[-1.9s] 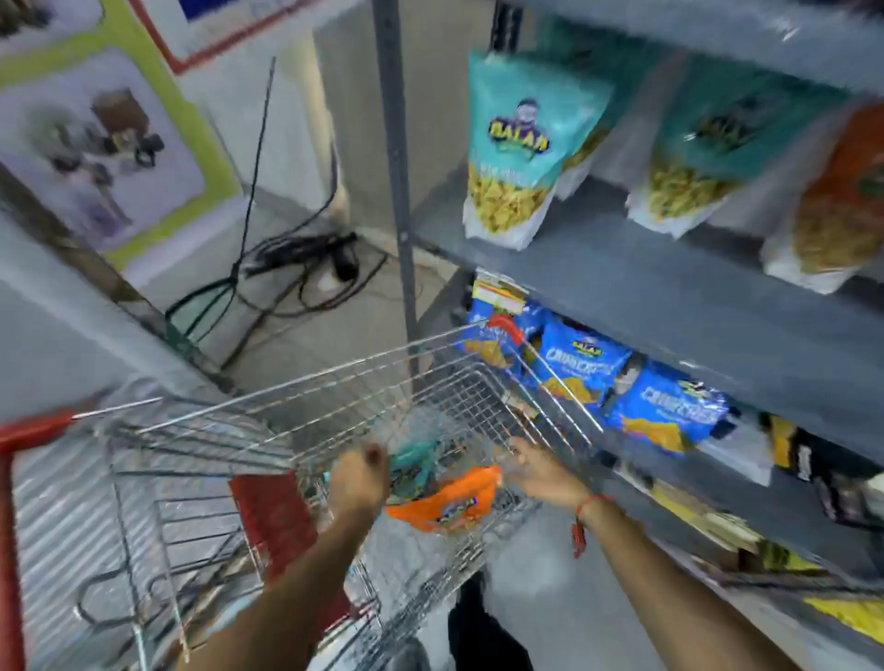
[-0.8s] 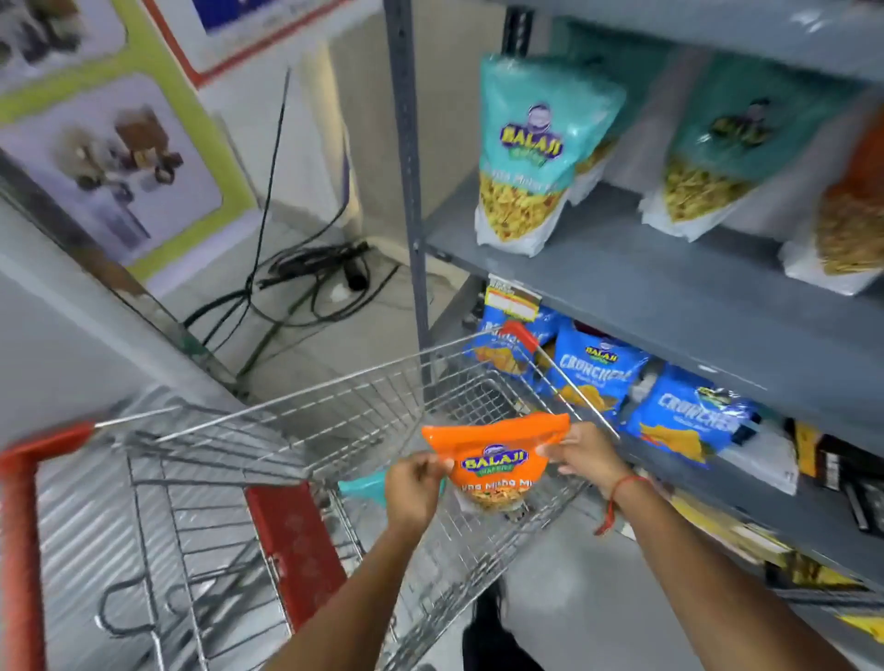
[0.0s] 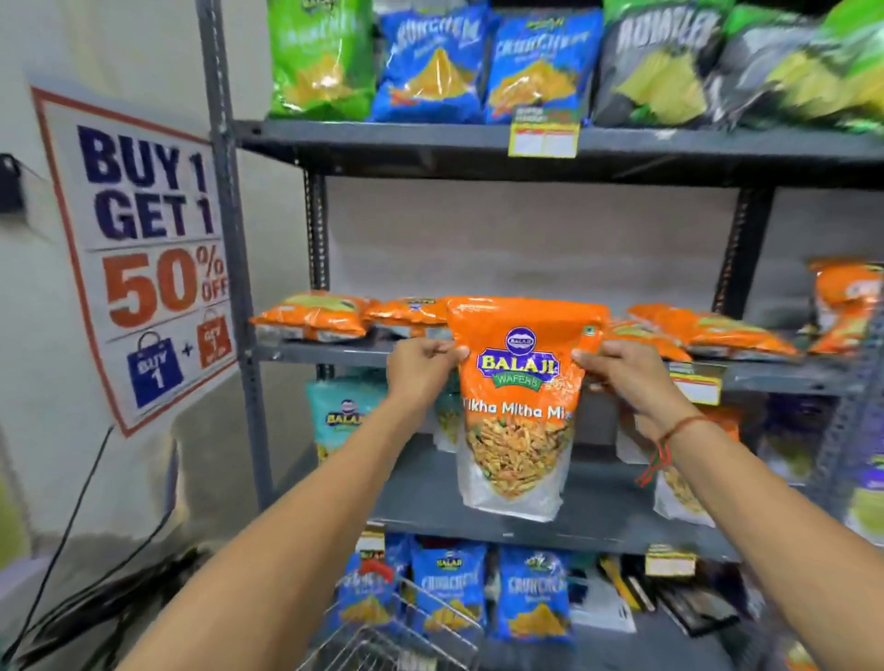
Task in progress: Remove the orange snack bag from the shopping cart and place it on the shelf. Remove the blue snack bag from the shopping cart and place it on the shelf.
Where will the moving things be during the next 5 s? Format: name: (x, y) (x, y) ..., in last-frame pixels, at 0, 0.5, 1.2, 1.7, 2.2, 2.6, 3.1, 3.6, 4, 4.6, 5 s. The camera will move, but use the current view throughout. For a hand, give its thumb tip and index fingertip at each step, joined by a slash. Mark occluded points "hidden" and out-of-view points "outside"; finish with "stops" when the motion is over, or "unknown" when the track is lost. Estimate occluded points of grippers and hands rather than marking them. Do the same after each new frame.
orange Balaji Tikha Mitha Mix pouch: (519, 404) (548, 440) (568, 455) stops
teal-blue Balaji Khatta Mitha Mix pouch: outside outside outside outside outside outside outside (339, 610) (416, 452) (465, 437) (461, 441)
left hand: (467, 348)/(463, 353) (509, 394)/(508, 402) (546, 425)/(545, 427) (509, 419)/(505, 419) (258, 564)/(252, 569) outside outside (289, 616)/(290, 628) (360, 411)/(360, 415) (418, 384)/(416, 389) (425, 409)/(425, 411)
right hand: (572, 354)/(583, 366) (593, 400)/(591, 405) (601, 425)/(599, 428) (596, 398)/(615, 403) (373, 522)/(379, 500) outside outside (389, 593)/(404, 602) (469, 418)/(480, 433) (517, 403)/(526, 419) (499, 424)/(503, 432)

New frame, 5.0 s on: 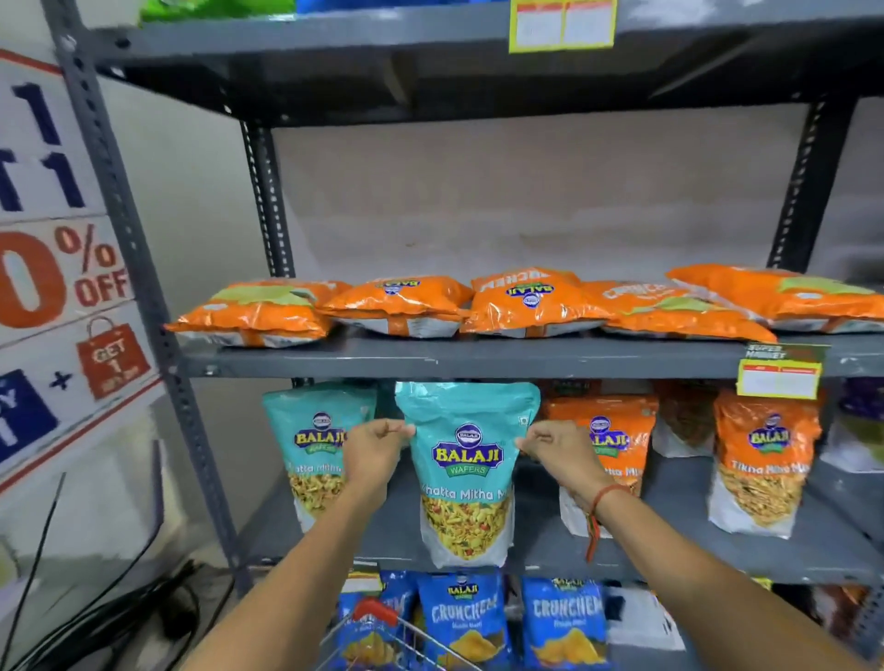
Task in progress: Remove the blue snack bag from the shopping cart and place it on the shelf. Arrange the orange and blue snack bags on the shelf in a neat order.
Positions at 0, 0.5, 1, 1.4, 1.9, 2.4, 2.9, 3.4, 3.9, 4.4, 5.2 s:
teal-blue Balaji Khatta Mitha Mix pouch: (466, 472) (472, 452) stops
orange Balaji Tikha Mitha Mix pouch: (762, 463) (762, 463) (762, 463) (762, 463) (762, 463) (762, 463) (762, 463) (762, 463) (772, 458) (778, 453) (743, 459)
left hand: (414, 430)/(414, 434) (430, 423)/(429, 421) (464, 490)/(432, 473) (456, 521)/(437, 503) (482, 511)/(468, 502) (576, 534)/(553, 513) (578, 525)/(562, 507) (657, 533)/(645, 520) (783, 516)/(730, 489) (752, 525)/(718, 500) (414, 513)/(376, 497)
right hand: (516, 442)/(523, 456) (515, 433)/(520, 442) (498, 490)/(513, 464) (483, 522)/(489, 497) (511, 520)/(529, 483) (636, 533)/(654, 511) (616, 525)/(619, 503) (698, 536)/(711, 507) (784, 533)/(799, 504) (783, 526)/(798, 503) (460, 552)/(473, 517)

